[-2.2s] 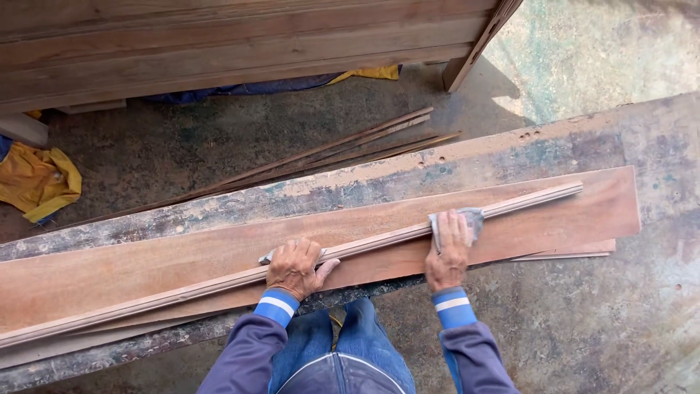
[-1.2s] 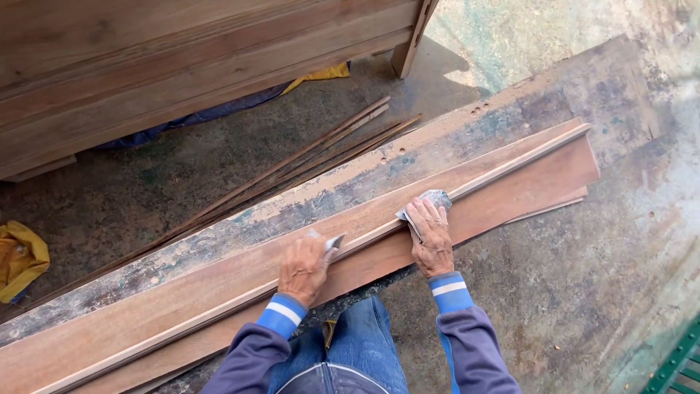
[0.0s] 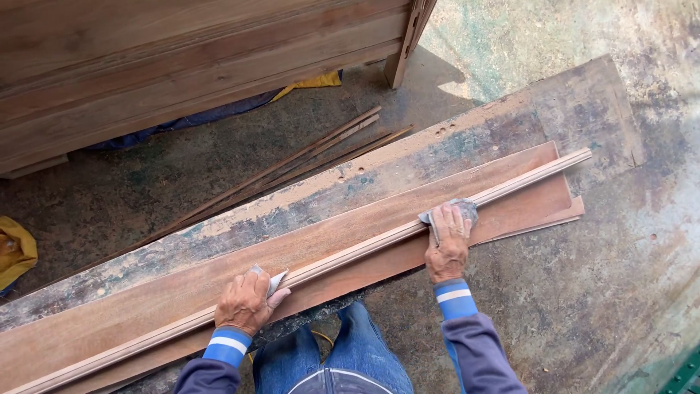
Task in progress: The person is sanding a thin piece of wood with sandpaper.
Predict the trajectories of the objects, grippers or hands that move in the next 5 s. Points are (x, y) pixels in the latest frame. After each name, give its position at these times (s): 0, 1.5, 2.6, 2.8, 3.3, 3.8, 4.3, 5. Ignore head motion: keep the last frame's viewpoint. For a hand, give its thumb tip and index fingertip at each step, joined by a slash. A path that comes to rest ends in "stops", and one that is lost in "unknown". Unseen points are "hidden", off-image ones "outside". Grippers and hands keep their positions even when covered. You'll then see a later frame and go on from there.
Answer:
worn gray folded sandpaper: (452, 217) (395, 244) (389, 254) (373, 257) (386, 252) (382, 254) (387, 250) (372, 255)
right hand: (422, 230)/(423, 211) (390, 257)/(382, 243) (380, 269)/(367, 255) (368, 270)/(352, 255) (376, 266)/(361, 251) (368, 265)/(356, 251) (368, 263)/(360, 248) (365, 262)/(353, 249)

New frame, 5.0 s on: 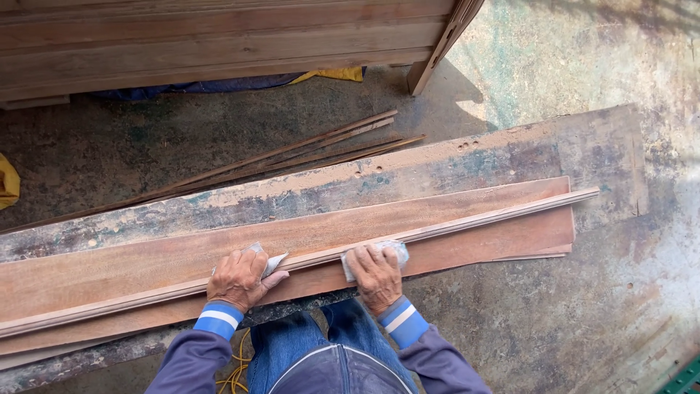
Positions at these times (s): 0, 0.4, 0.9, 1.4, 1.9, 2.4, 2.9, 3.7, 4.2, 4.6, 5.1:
long thin wooden strip: (317, 258) (313, 258) (315, 258) (317, 257) (319, 256) (318, 256) (309, 256) (324, 255) (319, 257) (298, 261) (322, 253)
worn gray folded sandpaper: (375, 256) (358, 256) (381, 249) (378, 258) (393, 250) (415, 251) (348, 260) (416, 237) (409, 236) (336, 257) (382, 248)
right hand: (366, 262)/(358, 247) (353, 265)/(344, 248) (370, 263)/(363, 244) (365, 268)/(358, 253) (376, 260)/(368, 247) (399, 258)/(392, 244) (348, 273)/(334, 252) (406, 244)/(402, 227) (401, 250)/(388, 229) (339, 270)/(322, 248) (381, 252)/(375, 234)

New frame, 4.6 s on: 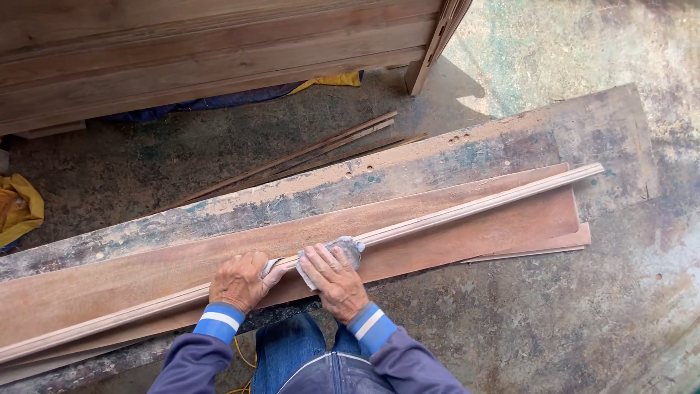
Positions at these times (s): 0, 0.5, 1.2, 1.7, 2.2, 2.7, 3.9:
long thin wooden strip: (295, 263) (319, 254) (347, 249) (349, 250) (347, 249) (329, 257) (308, 264)
worn gray folded sandpaper: (331, 257) (378, 246) (483, 212) (496, 205) (475, 215) (468, 218) (355, 256)
right hand: (336, 270)/(316, 249) (377, 251)/(369, 233) (447, 215)/(448, 198) (468, 205)/(468, 189) (446, 219)/(444, 202) (437, 224)/(434, 207) (354, 269)/(336, 252)

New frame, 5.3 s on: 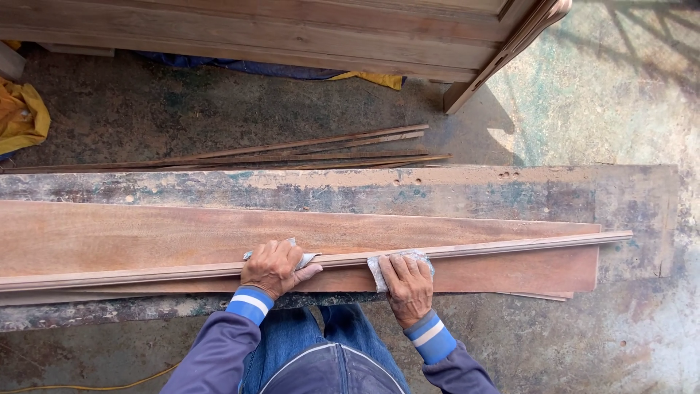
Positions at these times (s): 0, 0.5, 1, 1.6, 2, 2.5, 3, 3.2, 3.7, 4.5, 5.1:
worn gray folded sandpaper: (399, 266) (403, 271) (382, 266) (430, 265) (431, 261) (462, 267) (447, 263) (396, 269) (386, 270) (413, 266) (372, 249)
right hand: (386, 272)/(383, 254) (385, 279)/(384, 260) (370, 272)/(370, 254) (407, 269)/(407, 253) (411, 268)/(412, 253) (434, 265)/(436, 253) (422, 267)/(424, 252) (388, 273)/(388, 257) (379, 274)/(378, 256) (391, 270)/(396, 253) (372, 263)/(368, 237)

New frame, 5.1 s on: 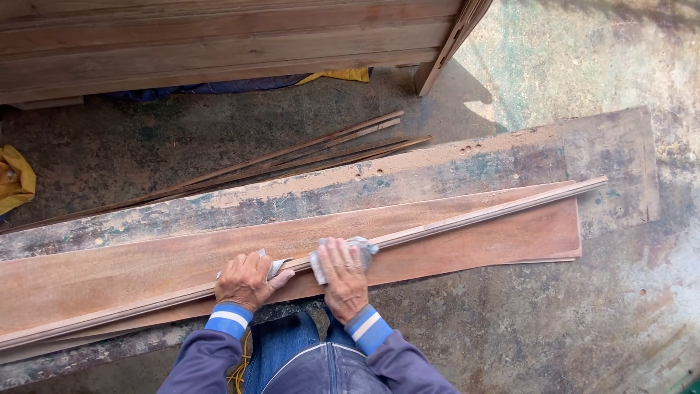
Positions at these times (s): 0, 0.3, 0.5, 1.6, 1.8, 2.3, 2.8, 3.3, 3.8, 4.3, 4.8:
long thin wooden strip: (308, 263) (331, 265) (349, 259) (337, 264) (320, 267) (294, 280) (277, 293) (264, 283) (260, 276) (277, 272) (261, 279)
worn gray folded sandpaper: (343, 256) (466, 235) (394, 254) (402, 251) (378, 255) (393, 255) (334, 279) (346, 262) (296, 268) (324, 263) (292, 279)
light gray folded sandpaper: (271, 265) (282, 276) (280, 276) (284, 276) (285, 275) (263, 280) (241, 265) (174, 299) (188, 287) stops
left hand: (293, 278)/(265, 275) (296, 279)/(270, 281) (296, 278)/(273, 278) (301, 276)/(275, 276) (301, 280)/(276, 274) (265, 305)/(255, 276) (222, 270)/(230, 256) (161, 311)/(173, 290) (190, 295)/(176, 288) (206, 301)/(180, 286) (208, 306)/(180, 289)
right hand: (347, 269)/(336, 245) (440, 242)/(442, 224) (388, 267)/(387, 241) (396, 262)/(388, 240) (380, 270)/(361, 250) (394, 271)/(373, 249) (324, 285)/(314, 269) (337, 269)/(325, 257) (295, 287)/(287, 256) (313, 272)/(301, 253) (301, 281)/(293, 264)

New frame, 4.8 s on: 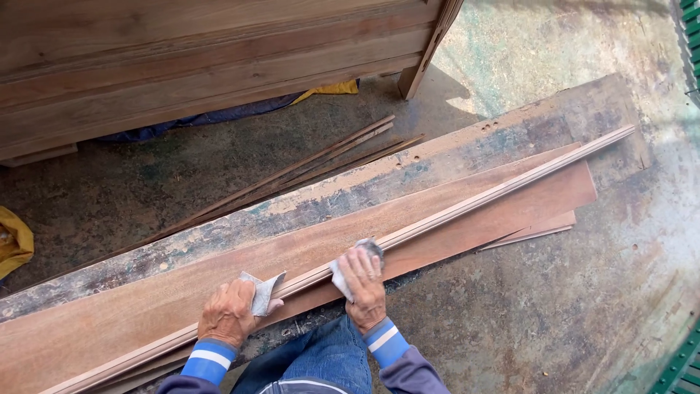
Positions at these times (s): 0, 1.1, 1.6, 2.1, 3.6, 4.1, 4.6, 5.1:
long thin wooden strip: (326, 271) (336, 267) (336, 267) (327, 271) (337, 261) (345, 259) (355, 254) (371, 244)
worn gray folded sandpaper: (357, 266) (427, 231) (411, 241) (355, 271) (425, 228) (433, 224) (405, 237) (422, 228)
right hand: (364, 267)/(357, 250) (407, 242)/(408, 228) (393, 249)/(395, 236) (361, 274)/(353, 258) (399, 236)/(405, 225) (413, 232)/(418, 220) (405, 239)/(406, 225) (419, 235)/(419, 222)

